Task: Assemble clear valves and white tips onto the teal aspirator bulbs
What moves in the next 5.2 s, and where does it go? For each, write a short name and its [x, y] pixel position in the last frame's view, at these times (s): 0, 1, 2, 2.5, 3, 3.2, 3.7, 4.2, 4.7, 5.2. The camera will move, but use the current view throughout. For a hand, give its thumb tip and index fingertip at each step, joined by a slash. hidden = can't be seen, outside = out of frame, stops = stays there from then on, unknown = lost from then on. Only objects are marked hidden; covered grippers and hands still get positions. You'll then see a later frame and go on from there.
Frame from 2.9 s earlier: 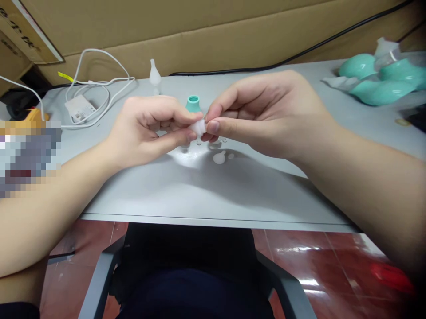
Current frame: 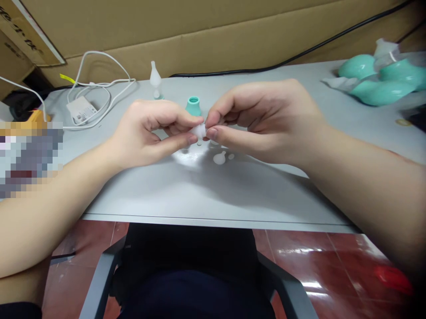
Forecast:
white silicone nozzle tip: [199, 131] [200, 132] [200, 136] [200, 136] [199, 136] [199, 138] [200, 141] stops
left hand: [196, 146]/[206, 132] [196, 148]/[209, 132] [200, 141]/[202, 141] [198, 144]/[202, 143] [199, 139]/[202, 143] [198, 141]/[201, 145] [196, 154]/[204, 146] [196, 146]/[201, 146] stops
right hand: [188, 142]/[209, 137] [193, 138]/[210, 135] [191, 149]/[212, 137] [191, 152]/[209, 138] [195, 144]/[212, 139] [198, 145]/[212, 142] [197, 151]/[211, 144] [196, 151]/[209, 143] [195, 155]/[210, 145] [197, 152]/[211, 146]

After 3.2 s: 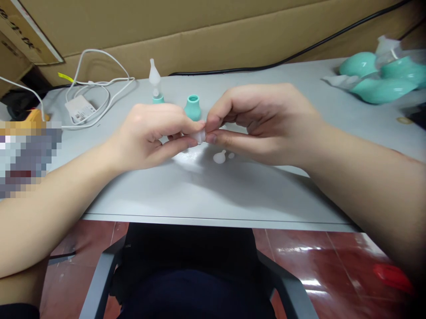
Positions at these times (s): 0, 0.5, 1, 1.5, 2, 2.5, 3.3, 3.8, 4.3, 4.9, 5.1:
white silicone nozzle tip: [199, 136] [200, 140] [200, 139] [199, 140] [199, 141] [199, 143] [199, 144] [200, 140] [201, 141] [202, 150] [203, 145]
left hand: [198, 139]/[201, 144] [196, 153]/[204, 145] [195, 145]/[201, 145] [195, 145]/[199, 145] [196, 149]/[199, 147] [195, 150]/[197, 148] [194, 149]/[193, 150] [196, 148]/[195, 144] [194, 146]/[199, 146] [195, 151]/[196, 156] [193, 146]/[197, 153]
right hand: [197, 144]/[212, 140] [197, 150]/[211, 143] [195, 150]/[209, 142] [195, 154]/[210, 144] [197, 151]/[211, 145] [196, 154]/[211, 147] [202, 151]/[213, 150] [196, 154]/[211, 145] [199, 151]/[216, 139] [200, 152]/[214, 148] [203, 153]/[216, 145]

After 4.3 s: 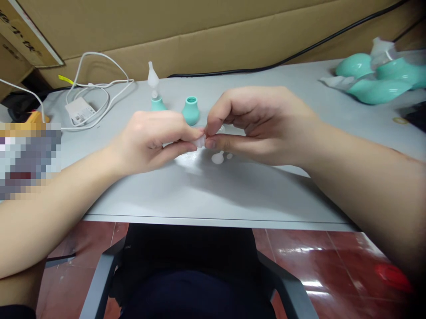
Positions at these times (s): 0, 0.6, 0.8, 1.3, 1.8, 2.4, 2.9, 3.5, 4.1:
white silicone nozzle tip: [200, 142] [200, 150] [201, 146] [204, 158] [204, 139] [188, 118] [160, 138] [170, 161] [171, 163]
left hand: [192, 147]/[197, 147] [194, 151]/[195, 157] [192, 146]/[195, 154] [196, 158]/[199, 165] [203, 147]/[205, 150] [186, 122]/[197, 122] [158, 130]/[159, 142] [162, 161]/[164, 168] [169, 153]/[169, 155]
right hand: [197, 152]/[214, 140] [198, 153]/[212, 148] [201, 153]/[214, 146] [203, 162]/[217, 153] [200, 154]/[212, 129] [199, 125]/[209, 113] [205, 124]/[214, 123] [214, 117]/[210, 128] [209, 125]/[209, 130]

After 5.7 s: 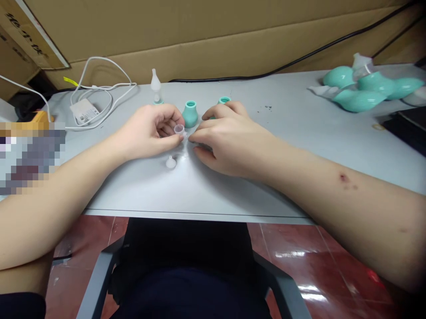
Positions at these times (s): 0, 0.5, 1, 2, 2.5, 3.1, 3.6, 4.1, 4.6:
clear plastic valve body: [179, 133] [181, 131] [182, 132] [188, 132] [189, 134] [190, 138] [190, 137] [191, 137] [195, 136]
small translucent valve disc: [196, 144] hidden hidden [194, 132] [194, 133] hidden hidden hidden hidden
left hand: [182, 140]/[180, 133] [181, 140]/[185, 131] [180, 140]/[185, 133] [198, 138]/[195, 131] [200, 142]/[195, 134] [199, 146]/[199, 139] [203, 148]/[198, 139] [204, 148]/[195, 142] [205, 148]/[203, 133]
right hand: [199, 140]/[197, 151] [203, 141]/[195, 152] [199, 142]/[199, 155] [189, 131]/[190, 136] [195, 133]/[194, 140] [186, 140]/[192, 141] [188, 142]/[193, 141] [187, 145]/[195, 143] [184, 148]/[191, 130]

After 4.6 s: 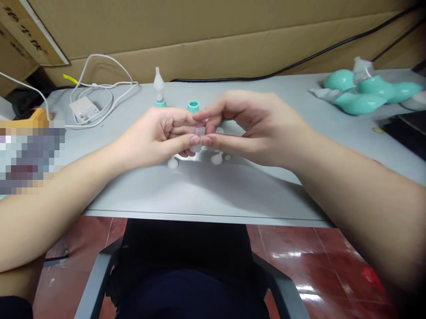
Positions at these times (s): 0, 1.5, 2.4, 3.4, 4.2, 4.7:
clear plastic valve body: [198, 136] [196, 129] [202, 120] [223, 100] [214, 112] [208, 113]
teal aspirator bulb: [194, 108] [194, 108] [194, 108] [194, 108] [193, 126] [183, 129]
small translucent valve disc: hidden hidden hidden [225, 97] [216, 107] [210, 109]
left hand: [209, 148]/[206, 134] [221, 147]/[207, 131] [212, 131]/[204, 116] [179, 119]/[187, 100] [185, 128]/[189, 127] [196, 136]/[201, 120]
right hand: [189, 148]/[195, 130] [185, 136]/[198, 138] [189, 127]/[206, 130] [208, 97]/[234, 107] [199, 111]/[231, 116] [197, 120]/[223, 119]

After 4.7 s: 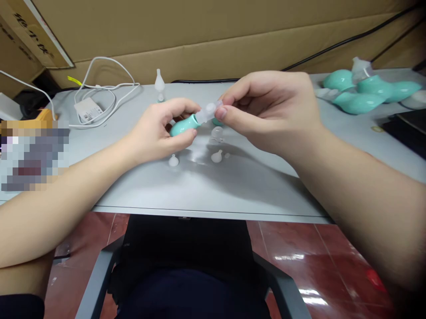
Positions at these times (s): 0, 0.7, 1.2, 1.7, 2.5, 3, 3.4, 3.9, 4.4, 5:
clear plastic valve body: [208, 112] [213, 116] [210, 124] [210, 119] [206, 132] [206, 127] [200, 120] [196, 128] [198, 131] [197, 132]
teal aspirator bulb: [184, 127] [181, 124] [181, 128] [179, 124] [179, 131] [179, 128] [174, 123] [174, 132] [176, 135] [176, 135]
small translucent valve disc: [210, 108] [217, 112] [212, 122] [213, 118] [207, 132] [205, 126] [199, 128] [192, 131] [194, 136] [194, 137]
left hand: [196, 134]/[202, 119] [208, 127]/[203, 122] [208, 136]/[201, 131] [211, 131]/[205, 125] [198, 142]/[195, 142] [207, 139]/[201, 136] [201, 132]/[193, 126] [189, 137]/[192, 131] [187, 139]/[196, 134] [186, 139]/[194, 135]
right hand: [198, 118]/[222, 118] [199, 123]/[200, 115] [199, 134]/[194, 127] [197, 129]/[191, 120] [199, 133]/[188, 135] [197, 132]/[184, 127] [199, 135]/[191, 118] [202, 134]/[194, 127] [200, 137]/[192, 130] [200, 138]/[194, 132]

